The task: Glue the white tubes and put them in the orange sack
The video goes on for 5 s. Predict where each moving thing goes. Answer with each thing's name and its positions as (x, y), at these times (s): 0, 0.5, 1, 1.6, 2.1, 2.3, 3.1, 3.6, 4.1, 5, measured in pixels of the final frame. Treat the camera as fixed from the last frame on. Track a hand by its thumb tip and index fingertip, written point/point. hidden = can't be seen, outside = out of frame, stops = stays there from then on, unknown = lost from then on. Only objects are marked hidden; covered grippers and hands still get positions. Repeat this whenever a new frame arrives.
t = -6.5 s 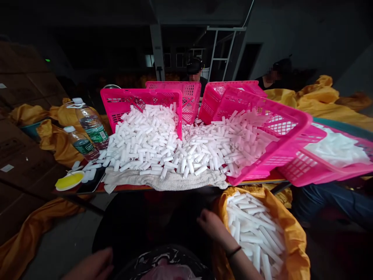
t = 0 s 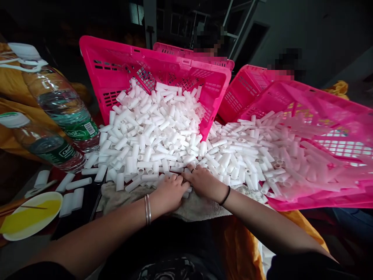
left hand: (178, 197)/(186, 188) (182, 200)/(187, 199) (147, 136)/(153, 128) (148, 129)/(139, 119) (167, 195)/(175, 186) (169, 197)/(173, 193) (65, 185)/(70, 143) (10, 223)/outside (53, 175)/(52, 165) outside
right hand: (191, 180)/(183, 176) (185, 182)/(181, 182) (198, 172)/(190, 163) (166, 110)/(175, 99) (194, 169)/(183, 160) (185, 169)/(178, 164) (165, 104)/(183, 85) (125, 193)/(128, 173) (64, 221)/(62, 195) (117, 155)/(124, 141)

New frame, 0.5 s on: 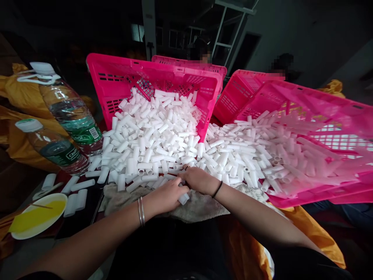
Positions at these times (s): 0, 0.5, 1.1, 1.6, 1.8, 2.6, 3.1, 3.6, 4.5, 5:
left hand: (181, 198)/(186, 197) (147, 138)/(152, 130) (147, 132)/(139, 123) (166, 193)/(174, 185) (168, 195)/(173, 192) (72, 178)/(77, 142) (19, 220)/(11, 197) (59, 178)/(59, 169) outside/(13, 164) (30, 239)/(51, 187)
right hand: (184, 181)/(181, 181) (196, 170)/(188, 161) (163, 113)/(171, 103) (192, 168)/(181, 160) (183, 169)/(177, 164) (161, 107)/(177, 90) (126, 190)/(128, 172) (68, 220)/(67, 195) (118, 153)/(125, 142) (165, 156)/(172, 137)

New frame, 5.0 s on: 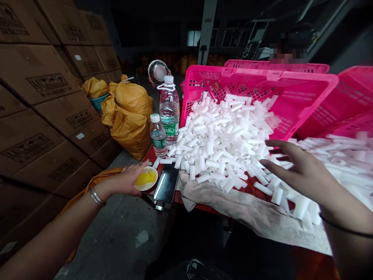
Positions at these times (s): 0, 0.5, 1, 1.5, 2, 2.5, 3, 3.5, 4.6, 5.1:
small bowl with yellow glue sponge: (146, 179) (147, 176) (268, 195) (276, 198) (265, 197) (265, 197) (265, 197) (262, 199) (261, 204) (261, 204)
narrow white tube: hidden hidden hidden hidden hidden hidden (317, 222) (308, 205) (273, 200) (275, 203)
left hand: (140, 192)/(149, 161) (146, 187)/(155, 154) (281, 215)/(258, 169) (290, 210)/(263, 171) (240, 180)/(240, 177) (246, 176)/(247, 179) (260, 204)/(255, 189) (261, 215)/(258, 187) (259, 222)/(258, 189) (259, 222)/(257, 189)
right hand: (261, 161)/(264, 143) (319, 207)/(318, 196) (283, 190)/(277, 181) (281, 247)/(274, 232) (318, 192)/(307, 188) (324, 210)/(300, 201) (322, 228)/(310, 223) (312, 215)/(305, 206) (282, 206)/(274, 201) (280, 209)/(275, 198)

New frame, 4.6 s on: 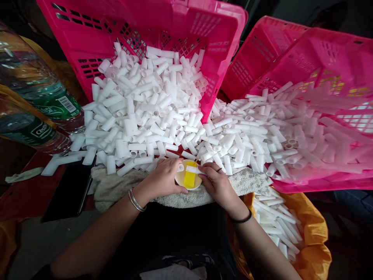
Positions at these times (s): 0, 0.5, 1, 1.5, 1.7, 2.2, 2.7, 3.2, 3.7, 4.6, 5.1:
narrow white tube: (195, 170) (197, 172) (196, 173) (203, 172) (206, 171) (220, 221) hidden hidden hidden hidden hidden
wide white tube: (180, 166) (180, 168) (180, 168) (180, 165) (185, 167) (204, 218) hidden hidden hidden hidden hidden
narrow white tube: hidden hidden hidden hidden hidden hidden hidden (227, 168) (195, 173) (195, 178) (193, 180)
wide white tube: hidden hidden hidden hidden hidden hidden hidden hidden (162, 185) (178, 174) (177, 172)
left hand: (186, 193)/(185, 162) (186, 193)/(184, 162) (186, 193)/(185, 164) (185, 175)/(182, 163) (183, 171)/(187, 164) (209, 221)/(207, 223) (155, 173)/(157, 167) (164, 167)/(164, 166) (157, 186)/(164, 183) (185, 194)/(182, 169) (185, 192)/(182, 169)
right hand: (201, 174)/(197, 170) (200, 176)/(198, 167) (201, 177)/(199, 175) (206, 177)/(207, 170) (212, 176)/(210, 169) (220, 207)/(221, 224) (285, 209)/(280, 209) (227, 172)/(229, 171) (203, 179)/(197, 171) (200, 181)/(197, 175) (202, 186)/(199, 185)

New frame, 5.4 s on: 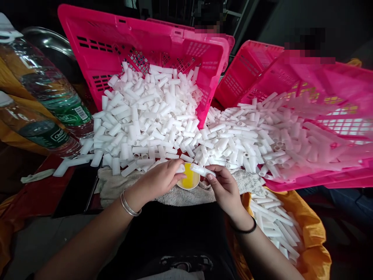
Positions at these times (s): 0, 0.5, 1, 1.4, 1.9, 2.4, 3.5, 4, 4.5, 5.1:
narrow white tube: (202, 171) (213, 205) hidden hidden hidden hidden hidden hidden hidden hidden
wide white tube: (180, 169) (203, 206) hidden hidden hidden hidden hidden hidden hidden hidden
narrow white tube: hidden hidden hidden (216, 162) (191, 177) (193, 179) (200, 174) (211, 210) hidden hidden
wide white tube: hidden hidden hidden (149, 160) (179, 171) (177, 171) (181, 171) (201, 211) hidden hidden
left hand: (183, 173)/(184, 166) (207, 211)/(201, 211) (151, 167)/(154, 159) (147, 165)/(153, 157) (186, 193)/(184, 165) (185, 192)/(182, 165) (180, 174)/(183, 168) (205, 216)/(198, 221) (157, 167)/(159, 164) (158, 177)/(157, 170)
right hand: (207, 174)/(206, 169) (213, 196)/(212, 207) (265, 191)/(260, 193) (213, 163)/(218, 165) (197, 182)/(192, 178) (198, 183)/(195, 178) (206, 178)/(204, 172) (211, 196)/(209, 208) unknown

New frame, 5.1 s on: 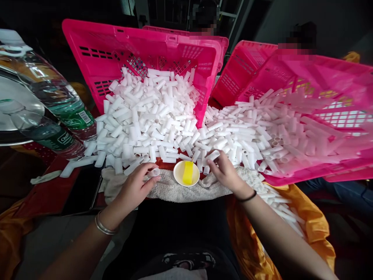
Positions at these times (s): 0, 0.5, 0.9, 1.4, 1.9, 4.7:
small bowl with yellow glue sponge: (186, 173) (186, 173) (186, 173) (187, 174) (187, 174) (172, 171)
orange sack of white tubes: (283, 227) (283, 227) (283, 227) (283, 227) (283, 227) (286, 243)
narrow white tube: (212, 156) (195, 166) (194, 167) (193, 174) (193, 179) hidden
wide white tube: (153, 173) (161, 179) (169, 175) (177, 170) (177, 170) hidden
left hand: (158, 174)/(157, 168) (155, 181)/(164, 176) (176, 183)/(172, 172) (186, 190)/(182, 163) (186, 190)/(181, 162) (245, 220)/(242, 212)
right hand: (208, 160)/(206, 151) (194, 170)/(194, 161) (199, 171)/(194, 164) (198, 177)/(194, 173) (197, 183)/(195, 177) (323, 240)/(334, 247)

